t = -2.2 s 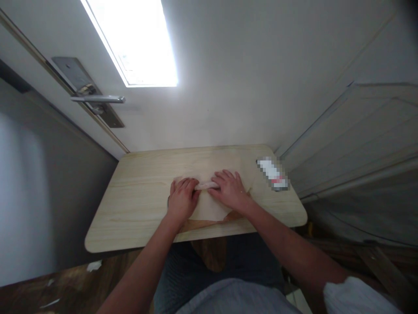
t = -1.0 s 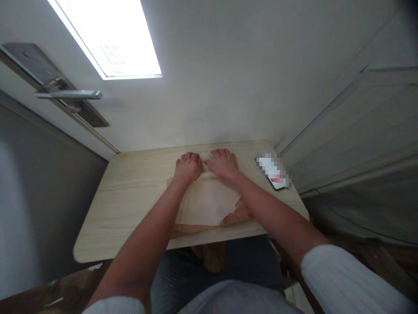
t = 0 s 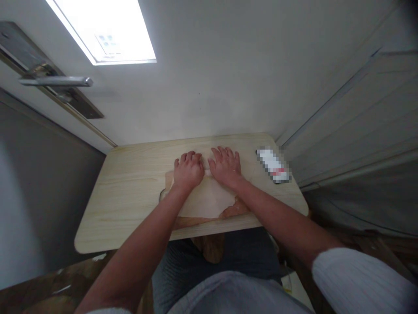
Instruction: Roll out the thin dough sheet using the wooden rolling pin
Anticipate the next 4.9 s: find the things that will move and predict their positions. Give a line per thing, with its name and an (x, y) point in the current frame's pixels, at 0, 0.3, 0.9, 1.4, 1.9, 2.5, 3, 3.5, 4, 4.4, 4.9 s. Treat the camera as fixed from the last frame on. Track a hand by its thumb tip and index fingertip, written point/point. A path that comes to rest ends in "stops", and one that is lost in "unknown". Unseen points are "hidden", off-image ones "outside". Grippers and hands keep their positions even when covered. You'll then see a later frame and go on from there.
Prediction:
wooden rolling pin: (207, 172) (207, 175) (209, 184) (206, 170) (206, 169) (207, 173) (208, 176) (211, 180) (211, 185) (210, 183) (215, 173)
left hand: (201, 163)/(202, 157) (203, 165)/(202, 159) (206, 179)/(202, 166) (201, 159)/(197, 150) (202, 155)/(200, 150) (203, 159)/(202, 151) (204, 165)/(203, 154) (205, 173)/(203, 162) (207, 180)/(204, 169) (206, 178)/(203, 167) (204, 160)/(201, 155)
right hand: (210, 159)/(213, 149) (210, 163)/(213, 153) (211, 178)/(216, 164) (211, 158)/(215, 149) (207, 153)/(213, 146) (210, 158)/(214, 147) (213, 164)/(216, 152) (213, 172)/(218, 159) (214, 179)/(219, 165) (213, 181)/(215, 169) (227, 175)/(225, 168)

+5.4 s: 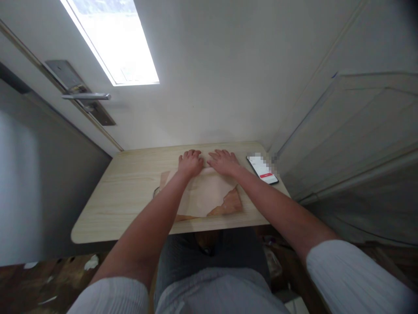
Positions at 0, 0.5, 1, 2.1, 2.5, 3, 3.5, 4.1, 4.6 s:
wooden rolling pin: (208, 170) (208, 174) (210, 175) (213, 195) (210, 193) (203, 182) (203, 181) (203, 189) (204, 193)
left hand: (201, 159)/(201, 153) (203, 163)/(203, 155) (204, 167)/(204, 160) (209, 202)/(208, 189) (201, 200)/(202, 190) (192, 185)/(191, 180) (192, 167)/(191, 161) (196, 180)/(197, 171) (197, 188)/(197, 179)
right hand: (208, 161)/(209, 153) (211, 165)/(213, 156) (211, 170)/(215, 160) (218, 207)/(219, 189) (219, 197)/(219, 189) (212, 182)/(212, 177) (206, 172)/(209, 162) (209, 184)/(213, 170) (210, 193)/(215, 177)

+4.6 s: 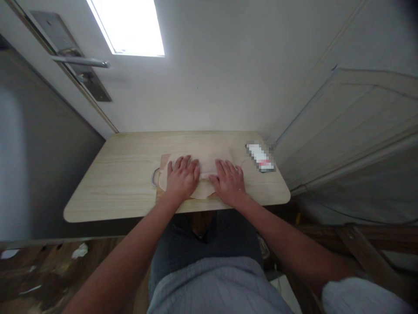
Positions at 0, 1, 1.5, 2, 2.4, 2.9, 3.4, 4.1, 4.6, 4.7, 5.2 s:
wooden rolling pin: (205, 175) (208, 187) (209, 191) (206, 176) (204, 167) (202, 162) (204, 167) (209, 181) (209, 177) (208, 173) (203, 163)
left hand: (199, 169)/(198, 162) (201, 191)/(202, 177) (201, 199)/(202, 183) (202, 173)/(201, 163) (199, 155)/(199, 147) (197, 145)/(196, 141) (199, 154)/(199, 148) (204, 186)/(203, 173) (204, 178)/(202, 166) (204, 171)/(202, 161) (200, 149)/(198, 146)
right hand: (211, 176)/(216, 161) (209, 209)/(220, 182) (210, 216)/(221, 190) (212, 181)/(217, 165) (208, 158)/(212, 148) (204, 151)/(209, 139) (208, 158)/(211, 147) (213, 195)/(218, 176) (212, 185)/(216, 168) (211, 178)/(215, 163) (205, 152)/(209, 144)

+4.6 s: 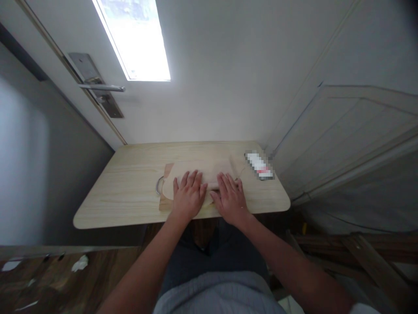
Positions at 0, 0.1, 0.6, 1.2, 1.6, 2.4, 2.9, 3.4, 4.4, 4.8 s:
wooden rolling pin: (210, 185) (209, 180) (205, 172) (203, 165) (203, 165) (204, 171) (206, 178) (209, 186) (202, 167) (201, 163)
left hand: (205, 186)/(203, 174) (205, 179)/(203, 169) (201, 158)/(200, 155) (198, 144)/(195, 148) (198, 143)/(195, 147) (199, 156)/(198, 156) (202, 172)/(201, 165) (204, 190)/(201, 175) (196, 150)/(195, 152) (195, 142)/(192, 146)
right hand: (213, 192)/(217, 176) (212, 185)/(216, 171) (206, 161)/(210, 153) (202, 152)/(208, 148) (202, 149)/(208, 147) (206, 158)/(211, 151) (209, 175)/(214, 166) (213, 194)/(217, 178) (203, 153)/(205, 148) (201, 147)/(204, 148)

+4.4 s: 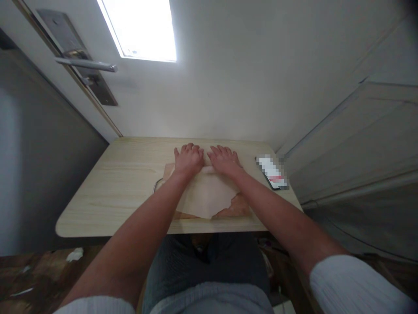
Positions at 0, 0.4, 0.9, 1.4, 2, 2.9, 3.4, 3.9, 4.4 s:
wooden rolling pin: (208, 169) (206, 165) (208, 170) (211, 178) (216, 196) (208, 174) (196, 174) (191, 182) (192, 194)
left hand: (202, 150)/(201, 151) (202, 141)/(197, 144) (201, 153)/(199, 150) (209, 169)/(207, 161) (208, 201)/(212, 192) (177, 215)/(174, 197) (182, 152)/(181, 149) (182, 166)/(187, 157) (173, 176)/(179, 168)
right hand: (209, 154)/(212, 147) (207, 146)/(210, 147) (212, 150)/(215, 147) (215, 170)/(218, 161) (223, 202)/(223, 193) (212, 183)/(215, 176) (198, 168)/(202, 160) (178, 195)/(194, 173) (165, 219)/(185, 187)

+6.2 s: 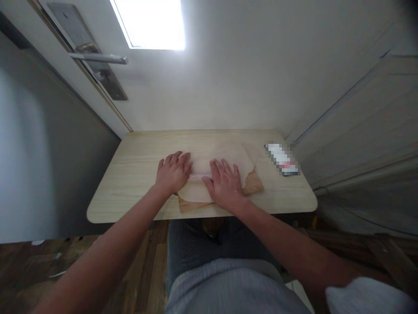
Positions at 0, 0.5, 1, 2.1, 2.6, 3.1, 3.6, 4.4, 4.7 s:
wooden rolling pin: (203, 177) (202, 169) (202, 178) (217, 167) (219, 167) (220, 171) (219, 177) (216, 188) (216, 179)
left hand: (190, 162)/(190, 153) (191, 152)/(190, 145) (191, 165)/(189, 155) (204, 162)/(203, 159) (216, 141)/(213, 140) (216, 150)/(213, 144) (212, 162)/(212, 152) (209, 183)/(206, 168) (210, 167)/(208, 156)
right hand: (205, 175)/(211, 160) (204, 161)/(209, 151) (204, 178)/(210, 163) (226, 173)/(226, 169) (225, 153)/(229, 147) (226, 160)/(231, 148) (223, 174)/(228, 161) (217, 197)/(223, 179) (218, 177)/(221, 164)

